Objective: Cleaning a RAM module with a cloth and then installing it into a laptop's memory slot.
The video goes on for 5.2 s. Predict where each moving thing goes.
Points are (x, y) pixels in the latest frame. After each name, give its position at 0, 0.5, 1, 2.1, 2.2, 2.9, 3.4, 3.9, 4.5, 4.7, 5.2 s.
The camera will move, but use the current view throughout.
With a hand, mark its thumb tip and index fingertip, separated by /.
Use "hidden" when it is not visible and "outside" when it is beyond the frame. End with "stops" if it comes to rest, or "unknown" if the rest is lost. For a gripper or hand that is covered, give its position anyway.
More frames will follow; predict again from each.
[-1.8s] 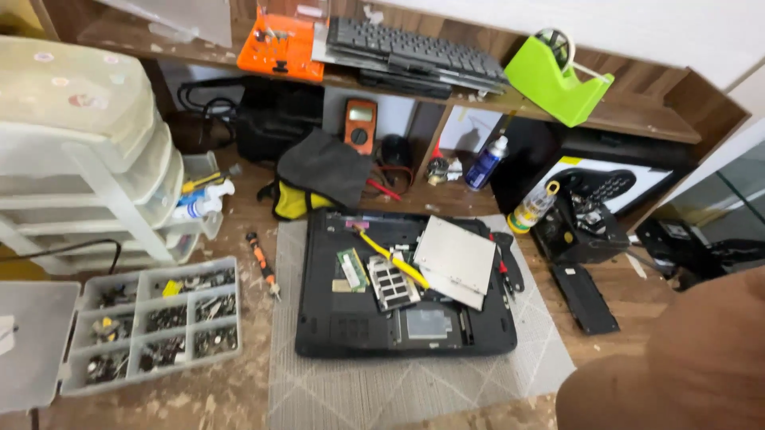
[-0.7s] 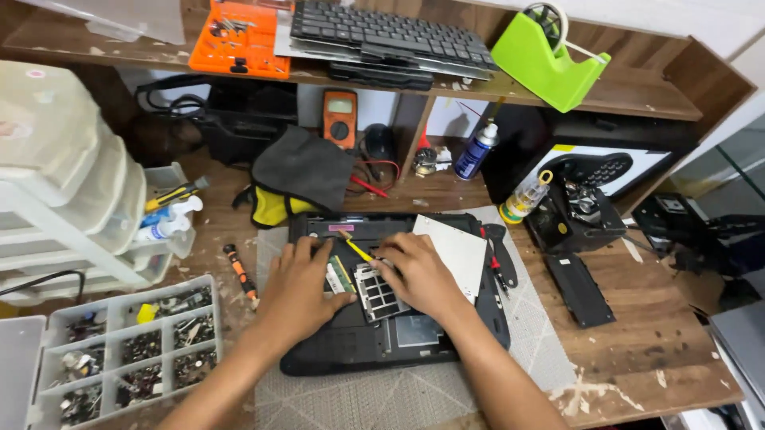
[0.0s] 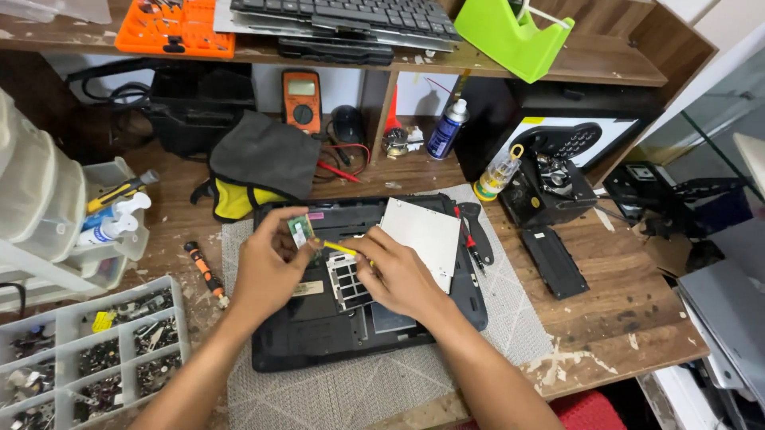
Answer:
green RAM module: (302, 234) (308, 246) (312, 252) (307, 242) (307, 242) (304, 240) (310, 247) (317, 250) (303, 242) (303, 242) (320, 257)
yellow-handled small brush: (350, 252) (349, 246) (349, 243) (351, 251) (352, 250) (346, 258) (349, 251) (346, 256) (345, 262) (339, 265) (360, 257)
left hand: (309, 251)/(304, 214) (310, 248)/(308, 210) (318, 252)/(323, 233) (303, 248)/(304, 218) (304, 247)/(304, 216) (304, 243)/(300, 218) (314, 248)/(313, 224) (315, 253)/(316, 231) (297, 240)/(301, 224) (297, 241)/(302, 226) (319, 253)/(324, 238)
right hand: (359, 256)/(343, 248) (355, 249)/(345, 242) (353, 251)/(346, 234) (353, 256)/(342, 248) (355, 254)/(344, 244) (346, 258)/(337, 248) (345, 252)/(337, 244) (342, 255)/(332, 247) (343, 263)/(334, 257) (345, 267)/(335, 263) (355, 259)/(351, 257)

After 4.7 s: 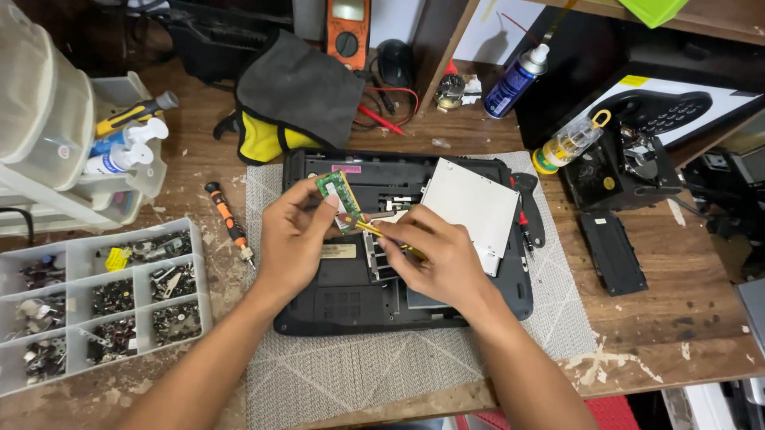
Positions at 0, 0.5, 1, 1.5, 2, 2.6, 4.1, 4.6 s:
green RAM module: (339, 201) (358, 222) (363, 221) (365, 227) (373, 233) (364, 220) (366, 228) (372, 242)
yellow-handled small brush: (382, 235) (407, 230) (401, 234) (396, 236) (411, 223) (399, 229) (405, 227) (405, 228)
left hand: (333, 200)/(340, 182) (358, 217)/(365, 200) (365, 223)/(366, 217) (371, 229)/(368, 224) (370, 237)/(371, 231) (362, 223)/(364, 216) (365, 231)/(367, 215) (370, 241)/(375, 229)
right hand: (386, 237)/(376, 231) (398, 229)/(395, 227) (393, 232)/(392, 232) (391, 232)/(390, 235) (401, 225)/(403, 227) (395, 229)/(394, 228) (395, 229)/(404, 242) (399, 229)/(413, 243)

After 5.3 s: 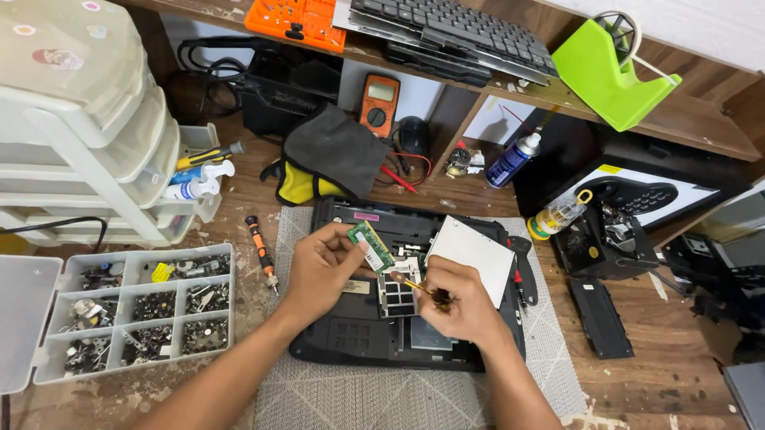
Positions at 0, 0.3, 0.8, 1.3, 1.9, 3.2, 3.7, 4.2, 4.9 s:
green RAM module: (372, 246) (392, 282) (389, 270) (378, 255) (365, 242) (391, 269) (382, 255) (372, 248) (377, 253)
yellow-handled small brush: (421, 289) (419, 275) (424, 261) (412, 273) (418, 267) (422, 267) (413, 270) (411, 278) (410, 293)
left hand: (362, 248)/(364, 236) (388, 284)/(392, 269) (385, 275)/(391, 258) (375, 260)/(377, 245) (360, 243)/(361, 235) (382, 264)/(390, 255) (381, 255)/(384, 252) (364, 240)/(368, 239) (371, 248)/(376, 241)
right hand: (415, 294)/(436, 304) (416, 274)/(428, 290) (419, 267)/(430, 286) (406, 276)/(419, 293) (413, 271)/(424, 291) (420, 266)/(427, 285) (407, 271)/(419, 292) (410, 275)/(423, 295) (408, 296)/(423, 307)

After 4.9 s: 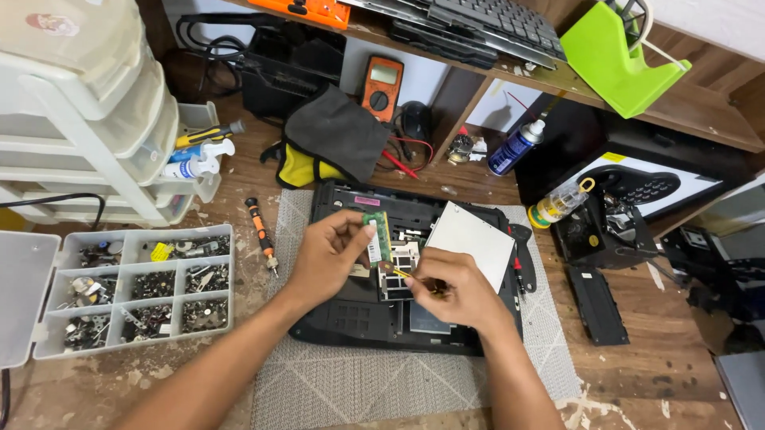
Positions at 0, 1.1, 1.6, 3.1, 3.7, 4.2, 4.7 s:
green RAM module: (378, 236) (392, 253) (382, 237) (389, 245) (395, 258) (393, 252) (388, 245)
yellow-handled small brush: (410, 277) (416, 259) (413, 266) (415, 254) (413, 255) (419, 249) (410, 259)
left hand: (372, 232)/(377, 226) (388, 248)/(390, 245) (372, 232)/(373, 234) (382, 243)/(381, 242) (388, 253)/(388, 252) (385, 250)/(384, 249) (380, 242)/(379, 242)
right hand: (408, 281)/(423, 291) (410, 259)/(420, 277) (410, 260)/(423, 278) (412, 252)/(418, 271) (412, 251)/(418, 270) (416, 248)/(424, 269) (408, 255)/(417, 274)

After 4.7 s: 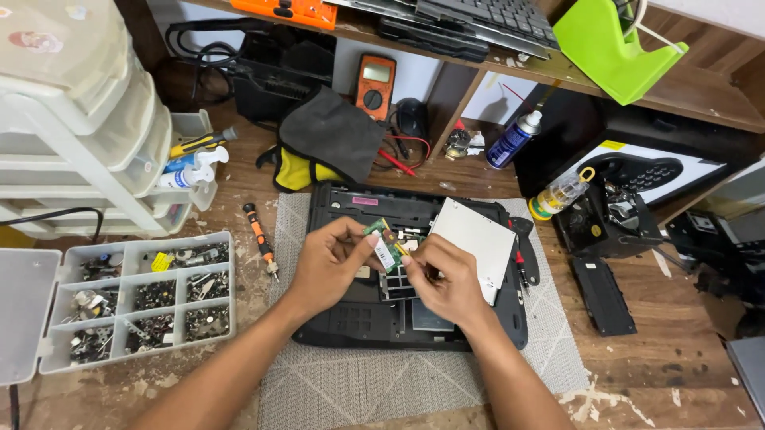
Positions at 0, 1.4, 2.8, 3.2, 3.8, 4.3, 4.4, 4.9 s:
green RAM module: (384, 244) (365, 227) (387, 252) (387, 249) (378, 238) (368, 228) stops
yellow-handled small brush: (408, 257) (408, 252) (412, 253) (412, 247) (417, 247) (421, 238) (416, 252) (427, 229)
left hand: (376, 241)/(375, 241) (356, 222)/(357, 222) (379, 246)/(386, 239) (378, 247)/(382, 242) (368, 232)/(370, 233) (357, 225)/(358, 225) stops
right hand: (405, 253)/(415, 271) (404, 257)/(412, 272) (411, 252)/(421, 270) (408, 249)/(417, 266) (412, 249)/(423, 269) (418, 243)/(428, 263) (413, 253)/(424, 270) (427, 234)/(429, 249)

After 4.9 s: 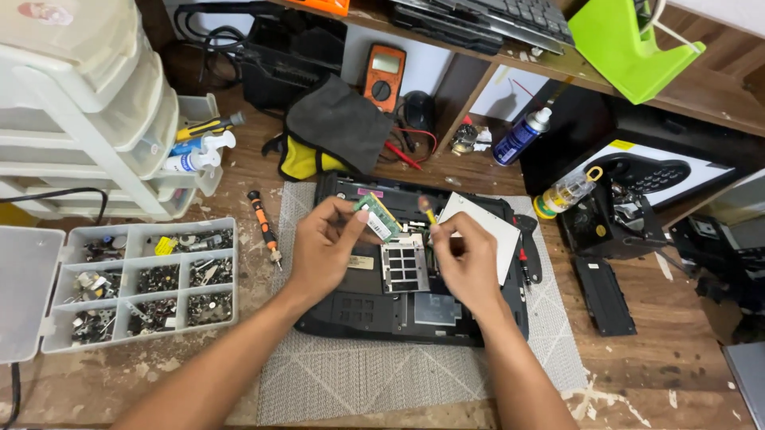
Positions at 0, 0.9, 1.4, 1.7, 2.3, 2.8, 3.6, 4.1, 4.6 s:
green RAM module: (378, 217) (375, 210) (372, 219) (386, 239) (376, 221) (385, 234) (391, 248) (390, 246) (385, 239)
yellow-handled small brush: (434, 223) (419, 235) (412, 255) (411, 251) (409, 254) (420, 241) (411, 249) stops
left hand: (364, 215)/(364, 217) (374, 227)/(368, 211) (368, 223)/(363, 191) (385, 241)/(387, 208) (372, 225)/(364, 199) (380, 238)/(374, 213) (389, 250)/(380, 227) (386, 249)/(377, 229) (382, 242)/(370, 226)
right hand: (434, 229)/(435, 244) (423, 240)/(424, 252) (409, 258)/(424, 274) (409, 250)/(423, 269) (405, 256)/(422, 272) (416, 243)/(427, 262) (410, 246)/(416, 262) stops

